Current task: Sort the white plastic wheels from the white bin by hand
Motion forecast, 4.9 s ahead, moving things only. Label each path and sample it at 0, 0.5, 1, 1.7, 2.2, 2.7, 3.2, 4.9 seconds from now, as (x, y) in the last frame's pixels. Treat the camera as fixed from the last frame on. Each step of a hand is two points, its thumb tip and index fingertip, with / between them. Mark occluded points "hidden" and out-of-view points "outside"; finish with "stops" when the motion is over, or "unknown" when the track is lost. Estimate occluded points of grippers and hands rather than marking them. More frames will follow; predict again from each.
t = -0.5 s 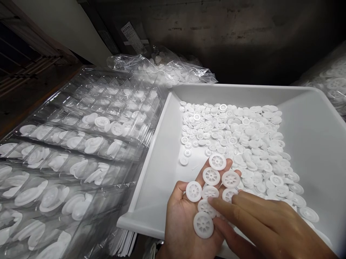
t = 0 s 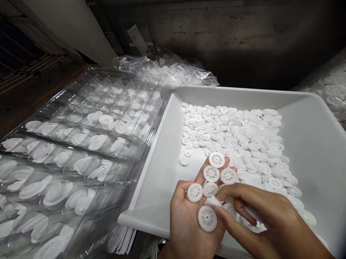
handful of white plastic wheels: (212, 190) (210, 188) (206, 186) (202, 186) (202, 185) (200, 185) (200, 184) (209, 190)
left hand: (199, 175)/(212, 155) (199, 172)/(209, 151) (194, 172)/(204, 153) (184, 172)/(196, 152) (189, 170)/(199, 153) (187, 171)/(196, 151) (187, 171)/(196, 151) (195, 172)/(211, 153)
right hand: (223, 212)/(222, 210) (222, 191)/(221, 198) (228, 213)/(224, 190) (227, 221)/(216, 194) (225, 222)/(216, 195) (221, 218)/(213, 192) (222, 223)/(214, 194) unknown

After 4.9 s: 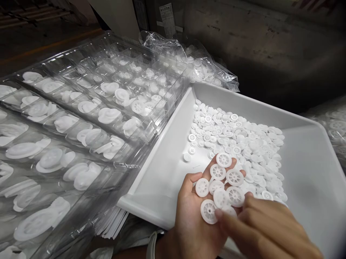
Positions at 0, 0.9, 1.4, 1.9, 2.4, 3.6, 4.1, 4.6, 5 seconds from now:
handful of white plastic wheels: (220, 189) (222, 190) (218, 186) (212, 183) (211, 183) (202, 172) (213, 176) (229, 180) (247, 186)
white plastic wheel: (235, 196) (270, 188) hidden hidden hidden hidden hidden hidden hidden
left hand: (207, 169)/(226, 154) (212, 168)/(224, 154) (208, 167)/(216, 153) (203, 167)/(214, 154) (201, 166)/(212, 155) (197, 167)/(199, 158) unknown

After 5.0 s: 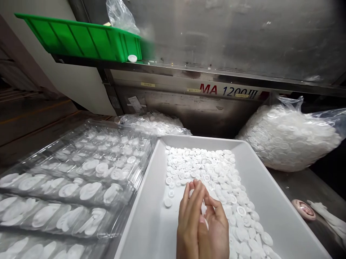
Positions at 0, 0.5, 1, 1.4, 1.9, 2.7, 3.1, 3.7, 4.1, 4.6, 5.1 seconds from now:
handful of white plastic wheels: (202, 210) (200, 217) (194, 224) (192, 229) (189, 232) (190, 233) (192, 235) (192, 232) (191, 232) (190, 230) (192, 234)
small bunch of white plastic wheels: hidden hidden (206, 214) (210, 218) (212, 224) (214, 235) (216, 230) (222, 235) (222, 241) (222, 249) (218, 237)
white plastic wheel: hidden hidden hidden hidden hidden hidden (198, 215) (201, 216) (200, 223) (200, 225) (203, 222)
left hand: (202, 211)/(203, 187) (188, 204)/(181, 192) (188, 208)/(187, 199) (189, 209)/(188, 198) (184, 212)/(186, 197) (189, 207)/(191, 197) (192, 210)/(196, 200) (187, 210)/(196, 198) (183, 212)/(191, 195) (184, 210)/(192, 198) (187, 214)/(198, 201)
right hand: (208, 195)/(198, 186) (207, 198)/(206, 192) (208, 196)/(212, 196) (215, 195)/(214, 198) (200, 222)/(193, 221) (199, 228)/(191, 224) (200, 224)/(193, 213) (207, 227)/(199, 217) (203, 249)/(195, 237) (206, 241)/(196, 230) (204, 232)/(196, 224)

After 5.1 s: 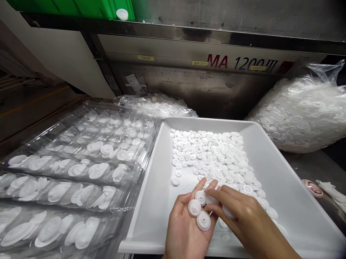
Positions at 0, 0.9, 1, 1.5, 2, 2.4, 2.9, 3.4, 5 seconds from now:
handful of white plastic wheels: (201, 209) (200, 202) (200, 202) (198, 203) (199, 206) (199, 206) (199, 207) (200, 207) (188, 201)
small bunch of white plastic wheels: (228, 212) (241, 206) (241, 208) (235, 211) (232, 219) (232, 222) (232, 230) (232, 236) (222, 184)
white plastic wheel: (211, 199) (208, 195) (209, 195) (207, 195) (207, 198) (207, 198) (207, 200) (208, 203) (200, 184)
left hand: (195, 191)/(205, 180) (195, 187)/(199, 177) (195, 188)/(199, 177) (194, 189)/(197, 176) (207, 195)/(198, 186) (204, 198)/(198, 187) (207, 205)/(200, 190) (208, 207)/(201, 192) (193, 196)/(187, 190)
right hand: (213, 207)/(205, 200) (235, 183)/(228, 186) (234, 185)/(227, 183) (215, 206)/(212, 193) (215, 208)/(209, 195) (215, 211)/(209, 196) (216, 214)/(211, 197) (216, 219)/(209, 202) (204, 179)/(206, 190)

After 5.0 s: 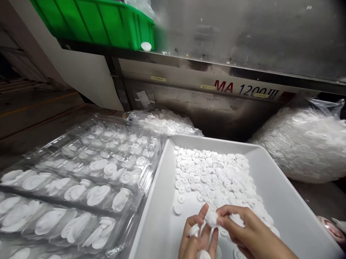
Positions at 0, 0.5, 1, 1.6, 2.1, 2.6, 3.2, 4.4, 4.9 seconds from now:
handful of white plastic wheels: (198, 241) (201, 245) (203, 249) (204, 245) (201, 242) (203, 242) (205, 246) (205, 248) (206, 250)
small bunch of white plastic wheels: (237, 221) (234, 218) (232, 216) hidden hidden outside outside outside (238, 244)
white plastic wheel: (212, 218) (169, 115) hidden hidden hidden hidden hidden hidden hidden
right hand: (216, 213)/(217, 225) (160, 115)/(161, 116) (219, 220)/(226, 222) (220, 250)/(215, 249) outside/(222, 248) outside/(219, 246) (216, 256)/(215, 242) outside/(221, 252) (214, 232)/(213, 234)

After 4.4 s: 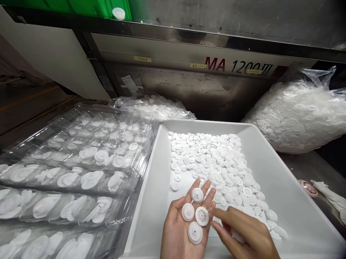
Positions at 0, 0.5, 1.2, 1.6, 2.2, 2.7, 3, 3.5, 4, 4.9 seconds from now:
handful of white plastic wheels: (196, 214) (197, 215) (196, 218) (198, 211) (197, 205) (198, 208) stops
small bunch of white plastic wheels: (237, 235) (225, 207) hidden hidden hidden (227, 233) (233, 234) (226, 230) (220, 226) hidden
left hand: (188, 197)/(199, 179) (192, 195)/(199, 180) (195, 200)/(201, 182) (196, 196)/(199, 184) (190, 195)/(194, 181) (189, 198)/(194, 180) (188, 198)/(194, 179) (188, 195)/(196, 181) (189, 195)/(194, 181) (186, 196)/(196, 183)
right hand: (215, 225)/(209, 215) (203, 201)/(202, 202) (207, 227)/(201, 220) (220, 217)/(209, 206) (207, 230)/(201, 223) (206, 221)/(206, 225) (211, 223)/(209, 214) (202, 219)/(197, 211) (204, 213)/(199, 211) (201, 231)/(195, 223)

